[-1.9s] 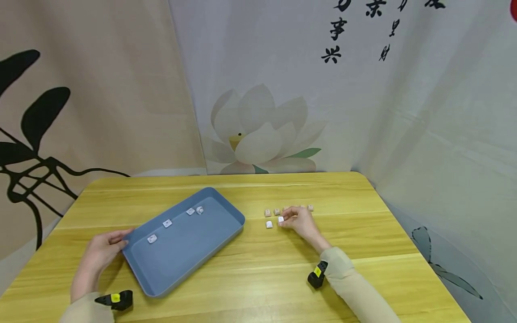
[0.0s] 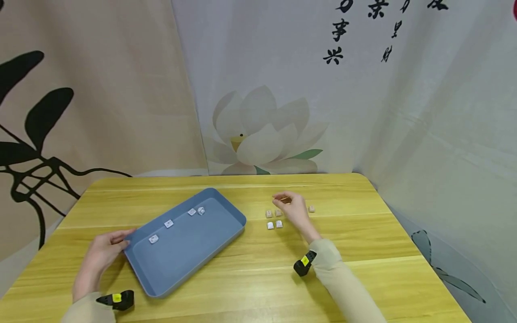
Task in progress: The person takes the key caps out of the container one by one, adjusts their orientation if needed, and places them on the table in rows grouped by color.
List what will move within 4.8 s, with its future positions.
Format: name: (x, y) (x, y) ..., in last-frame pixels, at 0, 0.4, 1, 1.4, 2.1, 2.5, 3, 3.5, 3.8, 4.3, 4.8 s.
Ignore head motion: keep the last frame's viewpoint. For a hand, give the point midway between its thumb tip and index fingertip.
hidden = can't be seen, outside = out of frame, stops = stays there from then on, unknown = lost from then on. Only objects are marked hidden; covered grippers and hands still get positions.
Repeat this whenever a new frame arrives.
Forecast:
white keycap: (201, 211) (201, 211) (201, 211) (201, 211) (203, 219) (203, 221) (209, 220) (226, 220) (239, 218) (268, 216) (286, 220)
right hand: (268, 199) (230, 201) (195, 210) (192, 213) (195, 220) (195, 220) (202, 219) (220, 219) (233, 218) (263, 216) (281, 221)

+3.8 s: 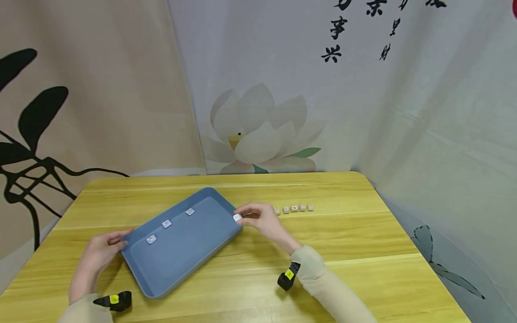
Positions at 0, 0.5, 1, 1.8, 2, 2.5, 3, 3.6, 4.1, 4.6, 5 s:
white keycap: (238, 217) (267, 215) (284, 220) stops
right hand: (231, 217) (261, 215) (279, 221) (282, 221) (282, 221) (282, 214) (242, 198) (192, 208) (183, 211) (183, 221) (184, 220)

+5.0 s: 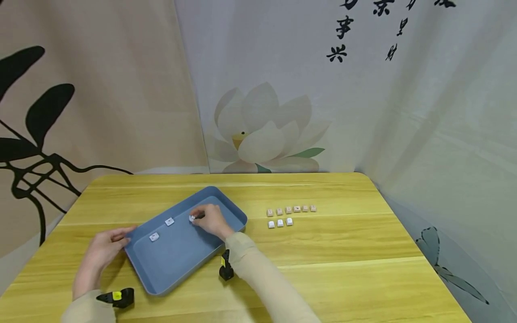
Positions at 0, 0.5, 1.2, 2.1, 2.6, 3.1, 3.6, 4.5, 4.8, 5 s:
white keycap: (192, 218) (198, 215) (184, 212) (196, 220) (201, 216) (212, 212) (236, 212) (281, 206) (284, 205) (286, 204)
right hand: (187, 218) (193, 215) (188, 217) (188, 221) (194, 216) (203, 215) (226, 214) (269, 207) (274, 203) (277, 204)

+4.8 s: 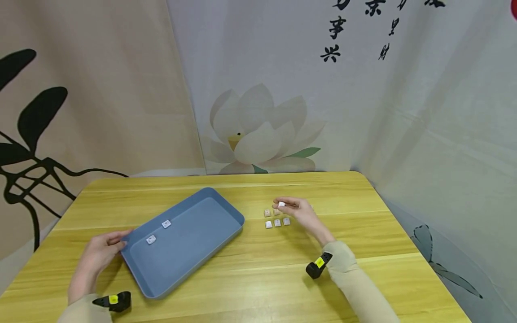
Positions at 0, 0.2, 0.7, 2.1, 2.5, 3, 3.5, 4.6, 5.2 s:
white keycap: (281, 205) (283, 204) (294, 208) (296, 220) stops
white keycap: (151, 240) (151, 240) (151, 240) (151, 240) (151, 240) (151, 240) (151, 240) (161, 243) (177, 234)
right hand: (271, 203) (274, 204) (287, 208) (291, 219) (283, 203) (225, 200) (165, 230) (153, 246) (168, 235)

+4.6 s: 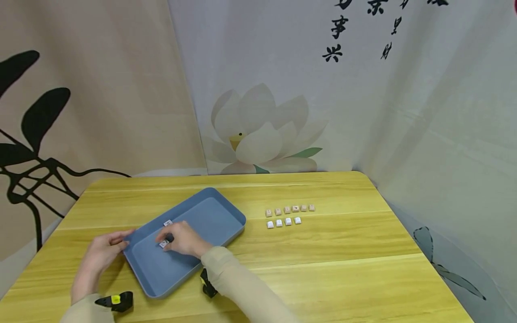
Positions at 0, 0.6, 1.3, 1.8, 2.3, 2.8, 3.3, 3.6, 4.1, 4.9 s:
white keycap: (163, 243) (179, 234) (203, 222) (221, 212) (235, 209) (253, 207) (287, 206) (300, 211) (305, 219) (303, 219)
right hand: (154, 246) (170, 235) (195, 222) (213, 213) (229, 208) (247, 207) (280, 207) (295, 211) (300, 219) (299, 219)

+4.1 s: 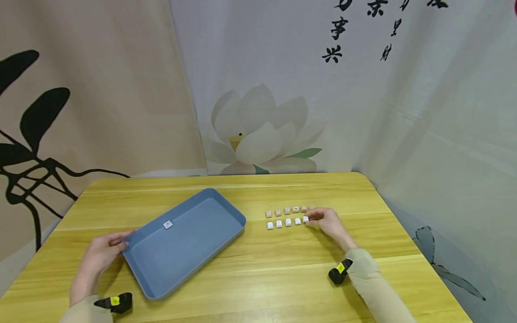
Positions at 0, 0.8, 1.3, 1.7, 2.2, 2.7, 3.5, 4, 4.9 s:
white keycap: (168, 224) (168, 224) (168, 224) (168, 224) (168, 224) (168, 224) (168, 224) (173, 234) (187, 225)
right hand: (301, 219) (299, 219) (301, 219) (303, 216) (274, 190) (190, 204) (158, 227) (167, 234) (179, 226)

